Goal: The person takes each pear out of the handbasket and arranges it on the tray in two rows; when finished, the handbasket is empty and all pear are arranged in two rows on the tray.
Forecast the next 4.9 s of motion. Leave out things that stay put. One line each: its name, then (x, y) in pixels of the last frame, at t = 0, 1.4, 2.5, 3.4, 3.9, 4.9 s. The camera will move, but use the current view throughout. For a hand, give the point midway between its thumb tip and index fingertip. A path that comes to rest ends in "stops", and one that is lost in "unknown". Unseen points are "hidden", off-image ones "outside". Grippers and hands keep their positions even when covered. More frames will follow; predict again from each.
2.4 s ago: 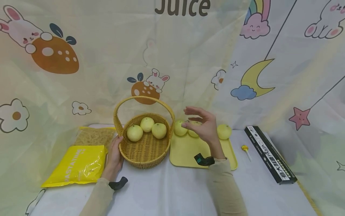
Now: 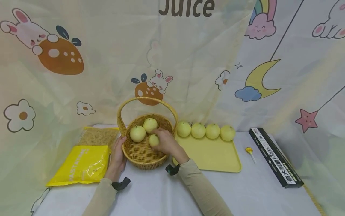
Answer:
pale yellow pear: (156, 140) (161, 140) (191, 130) (186, 139) (184, 142) (184, 142)
right hand: (151, 142) (157, 139) (187, 129) (182, 138) (182, 142) (181, 144)

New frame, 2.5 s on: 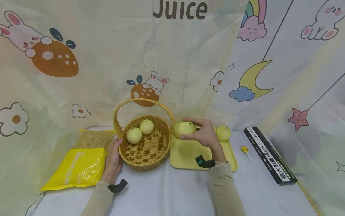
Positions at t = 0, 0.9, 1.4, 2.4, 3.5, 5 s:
pale yellow pear: (187, 130) (182, 139) (181, 142) (180, 142) hidden (180, 143)
right hand: (183, 129) (179, 139) (178, 142) (177, 144) (148, 136) (131, 139)

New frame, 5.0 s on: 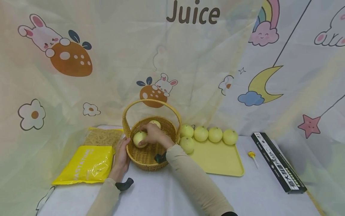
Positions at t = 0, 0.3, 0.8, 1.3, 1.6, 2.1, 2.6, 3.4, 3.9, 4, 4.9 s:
pale yellow pear: (141, 139) (140, 142) (141, 144) (143, 140) (147, 139) (155, 146) (172, 143) (203, 137) (204, 144) stops
right hand: (139, 138) (138, 142) (137, 144) (139, 139) (143, 138) (153, 144) (170, 142) (202, 137) (204, 142) stops

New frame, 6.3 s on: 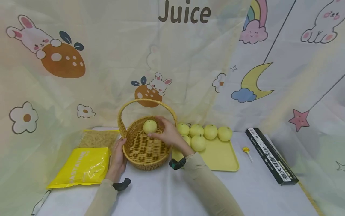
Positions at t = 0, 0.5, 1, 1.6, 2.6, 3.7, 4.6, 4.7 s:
pale yellow pear: (150, 127) (150, 127) (150, 127) (149, 128) (142, 127) (171, 137) (214, 135) (216, 137)
right hand: (152, 125) (149, 123) (149, 123) (148, 126) (138, 126) (169, 135) (212, 133) (215, 133)

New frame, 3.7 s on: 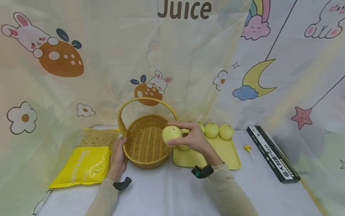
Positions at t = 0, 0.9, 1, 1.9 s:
pale yellow pear: (172, 136) (215, 134) (217, 135) (216, 143)
right hand: (169, 134) (213, 132) (216, 132) (216, 137)

